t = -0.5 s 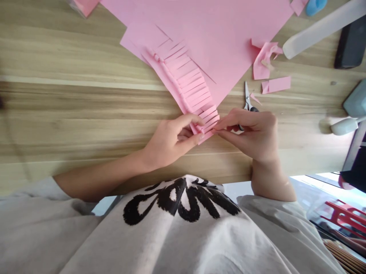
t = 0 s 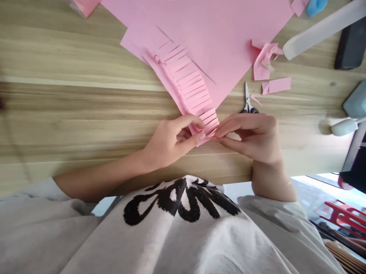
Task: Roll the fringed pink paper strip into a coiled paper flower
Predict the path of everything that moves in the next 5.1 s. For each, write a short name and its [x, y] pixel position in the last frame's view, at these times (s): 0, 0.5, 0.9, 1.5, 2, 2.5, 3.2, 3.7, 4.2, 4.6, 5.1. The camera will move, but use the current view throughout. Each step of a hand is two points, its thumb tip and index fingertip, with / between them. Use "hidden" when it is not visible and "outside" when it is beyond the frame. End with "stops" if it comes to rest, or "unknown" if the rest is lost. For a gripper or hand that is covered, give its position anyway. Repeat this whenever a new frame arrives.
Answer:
left hand: [206, 137]/[205, 133] [202, 138]/[204, 136] [203, 141]/[203, 139] [204, 138]/[204, 135] [207, 143]/[205, 134] [206, 144]/[202, 133] [204, 138]/[203, 134] stops
right hand: [216, 139]/[217, 141] [212, 146]/[204, 149] [209, 145]/[198, 151] [210, 143]/[199, 148] [212, 138]/[206, 141] [220, 141]/[216, 142] [220, 140]/[214, 144] [216, 150]/[212, 144] [215, 150]/[213, 147] [214, 139]/[216, 137] [214, 139]/[216, 138]

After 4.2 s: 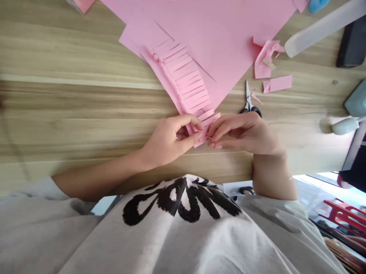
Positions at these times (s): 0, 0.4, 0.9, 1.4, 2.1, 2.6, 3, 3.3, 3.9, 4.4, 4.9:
right hand: [215, 149]/[214, 147] [214, 138]/[217, 136] [214, 138]/[216, 137] [215, 139]/[213, 135] [217, 136]/[213, 133] [216, 137]/[214, 136] [216, 135]/[214, 134] [217, 135]/[214, 135] [214, 136]/[216, 136] stops

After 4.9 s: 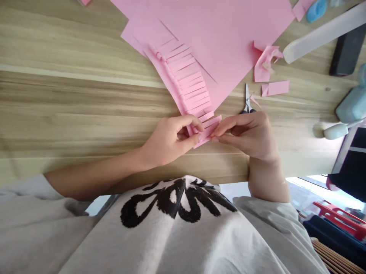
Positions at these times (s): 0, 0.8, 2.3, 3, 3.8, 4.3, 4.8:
right hand: [213, 138]/[216, 138] [215, 138]/[211, 137] [215, 141]/[214, 137] [209, 142]/[213, 139] [209, 145]/[215, 141] [206, 151]/[218, 145] [207, 150]/[216, 146]

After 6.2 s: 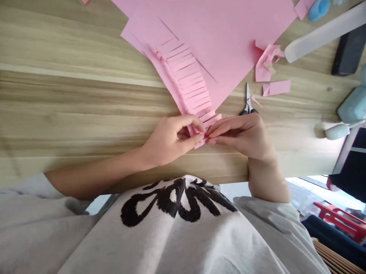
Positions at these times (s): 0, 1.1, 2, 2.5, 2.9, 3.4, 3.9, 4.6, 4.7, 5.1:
right hand: [209, 143]/[211, 141] [206, 146]/[208, 145] [203, 145]/[204, 146] [207, 144]/[205, 143] [204, 143]/[204, 146] [201, 144]/[205, 146] [197, 147]/[211, 147] [219, 131]/[220, 138] [216, 137]/[217, 137] [219, 147]/[216, 147]

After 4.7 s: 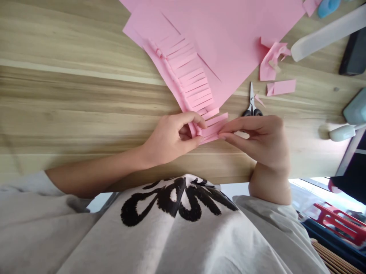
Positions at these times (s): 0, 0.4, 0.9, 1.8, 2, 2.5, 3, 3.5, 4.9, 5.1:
right hand: [219, 137]/[220, 137] [222, 147]/[218, 147] [219, 152]/[212, 140] [216, 151]/[214, 147] [217, 154]/[213, 149] [218, 144]/[219, 149] [217, 142]/[220, 140] [220, 137]/[221, 136] [217, 138]/[217, 137] [217, 138]/[216, 137]

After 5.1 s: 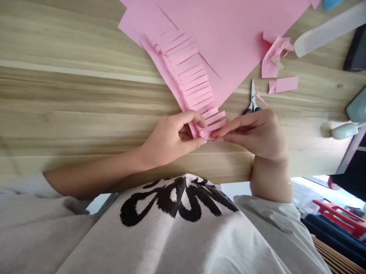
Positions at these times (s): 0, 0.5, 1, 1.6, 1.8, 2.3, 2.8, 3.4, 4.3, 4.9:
right hand: [217, 137]/[216, 137] [215, 138]/[217, 139] [213, 142]/[219, 142] [211, 145]/[220, 143] [210, 144]/[218, 142] [215, 139]/[217, 140] [211, 139]/[214, 140] [211, 142]/[216, 141] [214, 139]/[212, 141] [212, 139]/[211, 142]

